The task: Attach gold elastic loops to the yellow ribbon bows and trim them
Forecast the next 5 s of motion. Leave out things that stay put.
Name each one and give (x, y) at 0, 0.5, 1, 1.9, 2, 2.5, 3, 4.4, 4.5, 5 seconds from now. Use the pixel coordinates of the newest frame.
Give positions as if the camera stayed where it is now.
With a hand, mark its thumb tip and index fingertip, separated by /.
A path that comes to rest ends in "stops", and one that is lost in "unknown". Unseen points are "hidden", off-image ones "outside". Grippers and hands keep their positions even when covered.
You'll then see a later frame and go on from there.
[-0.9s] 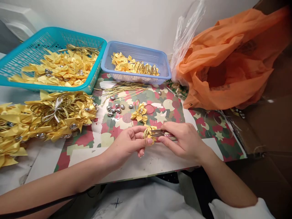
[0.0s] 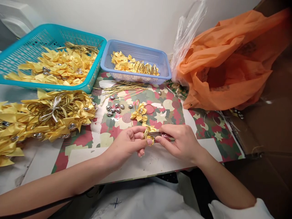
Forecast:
pink-handled thread snips: (161, 135) (167, 127) (166, 141) (174, 137) (170, 141) (159, 136) stops
left hand: (156, 144)/(150, 133) (156, 138)/(148, 131) (154, 138)/(148, 132) (153, 137)/(152, 134) (153, 138)/(152, 133) (153, 140)/(152, 132) (154, 141)/(152, 133) (154, 140)/(154, 128) stops
right hand: (157, 137)/(166, 142) (162, 132)/(166, 133) (150, 143)/(149, 136) (170, 144)/(162, 137) (172, 146)/(163, 139) (157, 138)/(160, 136) (156, 138)/(162, 136) stops

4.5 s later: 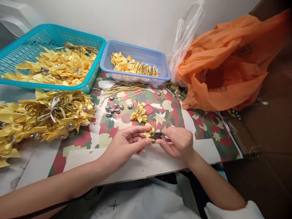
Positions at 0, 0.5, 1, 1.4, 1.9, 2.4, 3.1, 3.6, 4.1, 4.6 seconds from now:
pink-handled thread snips: (160, 137) (160, 137) (161, 138) (160, 138) (164, 138) (173, 110) (169, 116) (170, 118) (167, 119) (157, 116)
yellow ribbon bow with gold loop: (150, 132) (149, 132) (149, 133) (149, 133) (149, 134) (150, 133) (150, 134) (148, 135) (146, 136) (158, 156)
left hand: (153, 140)/(153, 129) (153, 140)/(153, 129) (152, 140)/(152, 130) (153, 140)/(153, 129) (153, 140)/(153, 130) (151, 136)/(149, 128) (150, 139)/(144, 118) (151, 138)/(147, 121) (152, 145)/(151, 125) (147, 158)/(161, 140)
right hand: (156, 139)/(161, 137) (157, 139)/(162, 136) (158, 141)/(162, 140) (157, 140)/(161, 140) (163, 140)/(165, 141) (151, 126)/(168, 120) (154, 133)/(167, 124) (154, 134)/(168, 125) (152, 133)/(166, 125) (159, 116)/(159, 120)

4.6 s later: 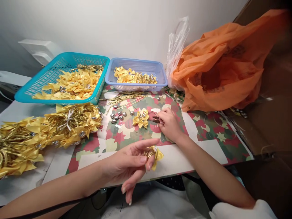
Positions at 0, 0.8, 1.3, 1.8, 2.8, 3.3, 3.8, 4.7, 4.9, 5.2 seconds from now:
pink-handled thread snips: (158, 120) (173, 116) (174, 120) (155, 138) (157, 136) (161, 128) (156, 135) (163, 129) (169, 127) (195, 121)
yellow ribbon bow with gold loop: (143, 117) (150, 135) (147, 135) (147, 135) (148, 137) (147, 137) (148, 139) (148, 138) (150, 140) (174, 128)
small bunch of looped yellow bows: (150, 155) (126, 139) (124, 138) (124, 136) (125, 136) (126, 135) (128, 137) stops
left hand: (146, 158)/(158, 141) (154, 143)/(152, 127) (151, 136)/(150, 135) (149, 136)/(149, 126) (149, 137)/(151, 129) (146, 136)/(152, 128) (150, 138)/(149, 136) (149, 136)/(148, 137) (149, 138)/(150, 136) (151, 143)/(151, 141)
right hand: (160, 120)/(159, 124) (161, 127)/(171, 127) (171, 115)/(170, 126) (151, 146)/(152, 140) (153, 140)/(156, 139) (160, 133)/(162, 137) (154, 137)/(157, 142) (157, 131)/(161, 136) (155, 135)/(156, 129) (172, 122)/(171, 125)

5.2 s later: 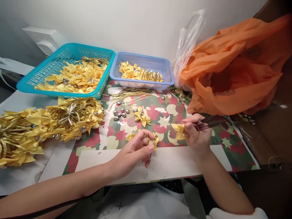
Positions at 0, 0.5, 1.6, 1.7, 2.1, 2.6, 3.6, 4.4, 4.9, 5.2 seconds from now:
pink-handled thread snips: (204, 125) (158, 139) (166, 128) (164, 128) (166, 128) (159, 130) (161, 127) (160, 123) (166, 123) (167, 124)
yellow ribbon bow with gold loop: (179, 130) (152, 147) hidden hidden hidden hidden hidden hidden hidden hidden
yellow ribbon bow with silver bell: (145, 119) (145, 119) (153, 140) (151, 139) (149, 135) (149, 137) (151, 134) (148, 135) (150, 133) (151, 134)
small bunch of looped yellow bows: (130, 137) (129, 136) (128, 136) (128, 135) (126, 133) (130, 129) (129, 128) (130, 129) (136, 126) (138, 126)
left hand: (154, 144)/(154, 142) (159, 151)/(150, 144) (155, 137)/(150, 146) (155, 137)/(149, 147) (153, 137)/(147, 147) (151, 138)/(146, 150) (149, 132)/(141, 146) (149, 132)/(137, 144) (140, 125)/(142, 133) (138, 124)/(143, 133)
right hand: (179, 124)/(177, 126) (153, 147)/(153, 143) (147, 133)/(151, 135) (147, 133)/(151, 135) (155, 132)/(157, 133) (152, 134)/(153, 136) (147, 132)/(151, 133) (148, 127)/(151, 132) (150, 128)/(159, 134) (153, 128)/(158, 134)

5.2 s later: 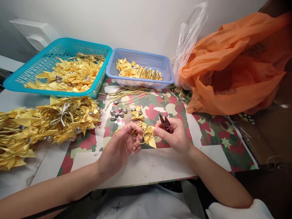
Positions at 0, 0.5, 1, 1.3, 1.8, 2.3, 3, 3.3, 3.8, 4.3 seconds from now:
pink-handled thread snips: (167, 125) (175, 128) (181, 142) (175, 152) (183, 152) (170, 132) (168, 135) (171, 137) (168, 142) (170, 145)
yellow ribbon bow with silver bell: (150, 136) (149, 134) (151, 140) (151, 142) (151, 145) (149, 140) (155, 147) (156, 148) (155, 148) (152, 149)
small bunch of looped yellow bows: (136, 127) (125, 123) (125, 130) (124, 132) (126, 125) (137, 125) (131, 122) (134, 124) (136, 126) (137, 125)
left hand: (136, 125)/(141, 135) (146, 138)/(142, 142) (144, 151)/(147, 158) (144, 153)/(147, 163) (144, 149)/(146, 143) (150, 137)/(147, 138) (148, 140)/(147, 138) (147, 145)/(148, 148) (147, 147)/(145, 152) (144, 148)/(140, 152)
right hand: (151, 130)/(157, 135) (153, 139)/(156, 133) (157, 141)/(161, 145) (158, 142)/(158, 150) (160, 145)/(162, 151) (152, 142)/(156, 138) (156, 141)/(162, 144) (156, 143)/(160, 145) (159, 144)/(161, 147) (157, 145)/(162, 150)

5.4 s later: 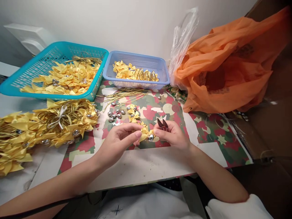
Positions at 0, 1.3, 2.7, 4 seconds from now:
pink-handled thread snips: (163, 126) (163, 156) (158, 145) (176, 117)
yellow ribbon bow with silver bell: (147, 134) (146, 138) (147, 136) (168, 132)
small bunch of looped yellow bows: (134, 122) (136, 122) (127, 122) (150, 141)
left hand: (146, 133)/(146, 133) (136, 124)/(139, 126) (143, 137)/(144, 136) (143, 172)/(146, 112)
right hand: (152, 131)/(157, 137) (159, 138)/(152, 141) (148, 143)/(153, 140) (162, 127)/(165, 126)

